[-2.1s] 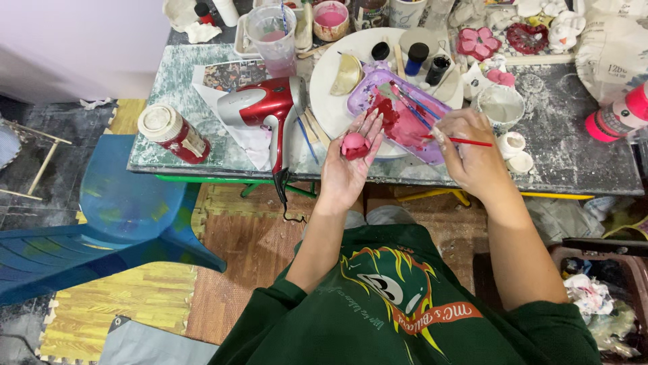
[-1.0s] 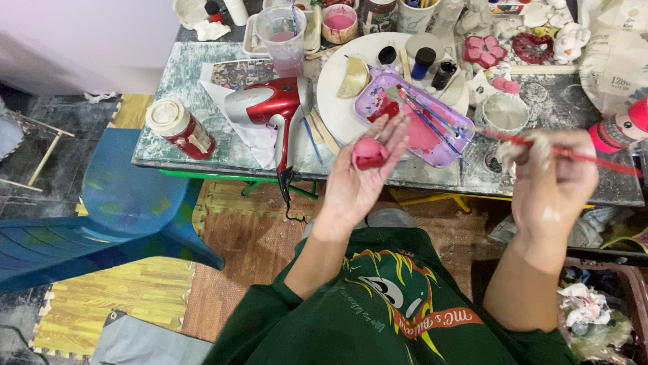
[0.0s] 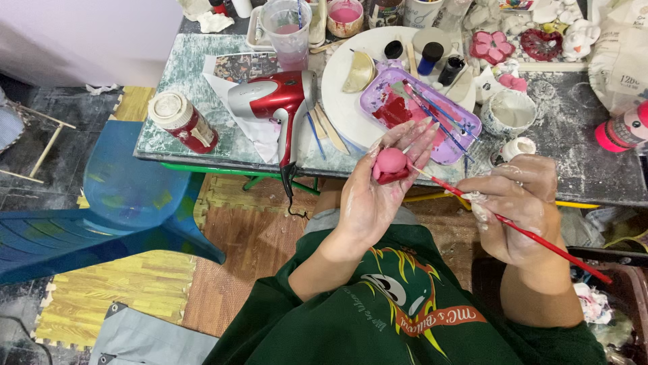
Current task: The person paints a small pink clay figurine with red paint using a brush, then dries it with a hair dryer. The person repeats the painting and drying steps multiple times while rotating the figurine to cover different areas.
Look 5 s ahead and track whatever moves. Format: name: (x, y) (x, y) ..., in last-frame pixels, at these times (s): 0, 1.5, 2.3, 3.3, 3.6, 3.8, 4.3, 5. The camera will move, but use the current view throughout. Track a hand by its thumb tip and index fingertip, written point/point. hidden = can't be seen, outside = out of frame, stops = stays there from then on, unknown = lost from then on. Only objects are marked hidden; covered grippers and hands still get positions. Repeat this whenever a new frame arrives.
small pink and red clay figurine: (391, 165) (392, 167) (393, 170) (401, 177) stops
red-handled paintbrush: (508, 223) (514, 231) (537, 216) (531, 154) (530, 146) (518, 148) (515, 149) (504, 155)
left hand: (376, 143)/(413, 124) (377, 145)/(414, 127) (381, 149)/(420, 133) (391, 155)/(435, 140) (389, 154)/(432, 142) (390, 154)/(432, 147) (389, 157)/(430, 143) (389, 155)/(426, 153)
right hand: (476, 193)/(492, 197) (477, 204)/(490, 207) (493, 197)/(496, 207) (485, 158)/(491, 158) (468, 165)/(466, 158) (462, 168)/(457, 156) (459, 169)/(451, 155) (448, 173)/(431, 152)

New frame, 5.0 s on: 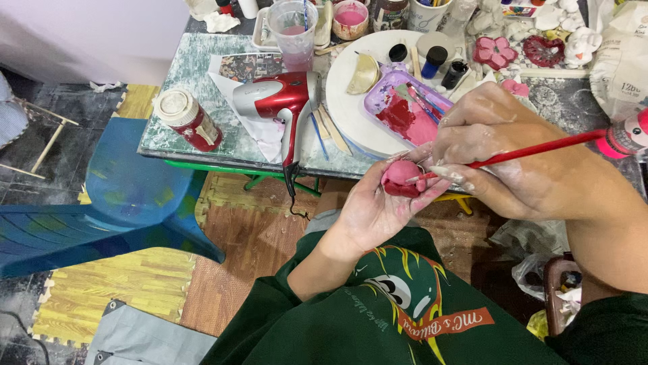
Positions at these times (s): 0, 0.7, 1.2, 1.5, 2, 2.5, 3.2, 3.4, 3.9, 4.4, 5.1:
small pink and red clay figurine: (403, 178) (401, 177) (400, 176) (400, 176) (400, 175) (398, 174) (399, 173) (394, 165) (351, 149) (362, 147) (362, 146)
red-handled paintbrush: (508, 156) (517, 146) (518, 150) (519, 146) (526, 136) (527, 135) (533, 124) (555, 116) (483, 107) (472, 114) (471, 114)
left hand: (391, 156)/(429, 154) (393, 156)/(430, 146) (391, 155)/(430, 143) (391, 154)/(431, 141) (391, 153)/(430, 141) (390, 154)/(427, 139) (392, 151)/(429, 137) (388, 147)/(423, 128) (339, 138)/(360, 118) (352, 135)/(374, 117) (353, 134)/(375, 117)
right hand: (452, 173)/(436, 151) (456, 162)/(450, 151) (458, 159)/(452, 147) (461, 157)/(458, 150) (467, 151)/(463, 147) (464, 149)/(466, 146) (484, 133)/(485, 137) (513, 118)/(518, 113) (465, 107)/(471, 107) (451, 115)/(457, 112) (452, 114)/(459, 115)

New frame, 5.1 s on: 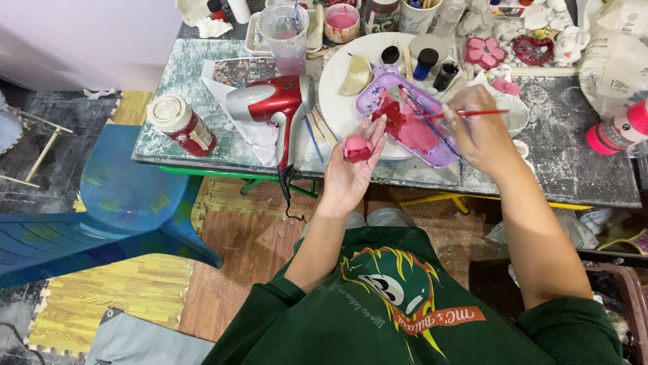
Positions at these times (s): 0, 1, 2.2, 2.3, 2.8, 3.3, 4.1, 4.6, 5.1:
red-handled paintbrush: (464, 114) (480, 110) (496, 119) (499, 120) (504, 125) (481, 139) (473, 138) (465, 132) (463, 131)
thin blue paintbrush: (435, 130) (440, 123) (441, 113) stops
right hand: (445, 114)/(453, 115) (461, 114)/(464, 114) (472, 119)/(474, 118) (472, 118)/(475, 117) (478, 122)/(484, 125) (459, 133)/(466, 134) (447, 136)/(449, 137) (439, 133)/(443, 135) (441, 130)/(444, 130)

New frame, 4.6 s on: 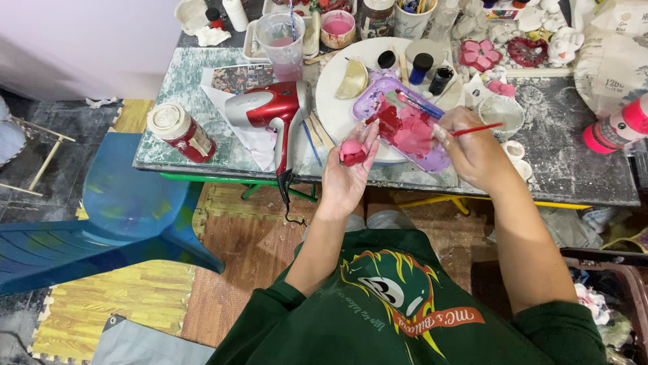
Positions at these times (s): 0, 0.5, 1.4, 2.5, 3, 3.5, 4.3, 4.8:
small pink and red clay figurine: (352, 153) (353, 153) (383, 161) (399, 169) stops
red-handled paintbrush: (462, 132) (460, 131) (557, 141) (527, 195) (514, 211) (496, 206) (503, 203) (502, 203)
left hand: (342, 140)/(363, 122) (342, 140)/(362, 123) (371, 141)/(403, 119) (381, 154)/(410, 126) (379, 154)/(405, 123) stops
right hand: (437, 134)/(441, 136) (439, 130)/(442, 131) (564, 119)/(556, 140) (505, 172)/(520, 179) (494, 187)/(511, 191) (479, 188)/(480, 191) (494, 185)/(499, 196) (495, 183)/(500, 194)

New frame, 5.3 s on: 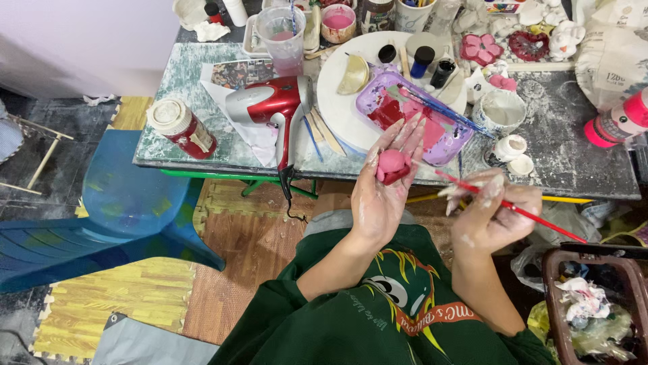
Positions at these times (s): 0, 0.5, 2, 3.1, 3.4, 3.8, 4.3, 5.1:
red-handled paintbrush: (499, 201) (496, 199) (495, 206) (482, 217) (475, 223) (470, 219) (465, 214) (508, 196)
right hand: (492, 182)/(496, 193) (489, 180)/(496, 191) (482, 190)/(498, 193) (469, 197)/(483, 199) (454, 204)/(449, 212) (449, 203)/(451, 210) (443, 194)/(456, 196) (482, 178)/(495, 183)

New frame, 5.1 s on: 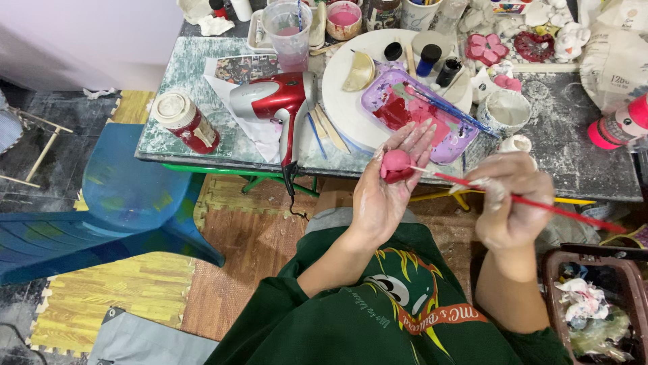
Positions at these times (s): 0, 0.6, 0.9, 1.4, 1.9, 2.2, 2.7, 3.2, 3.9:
red-handled paintbrush: (516, 199) (490, 186) (489, 191) (493, 190) (513, 185) (511, 184) (509, 179) (517, 172) (523, 174)
right hand: (490, 180)/(503, 185) (458, 172)/(459, 177) (457, 177)/(460, 179) (467, 180)/(467, 179) (474, 174)/(473, 174) (471, 175)/(472, 171) (469, 171)/(472, 173) (477, 166)/(478, 169) (484, 164)/(484, 167)

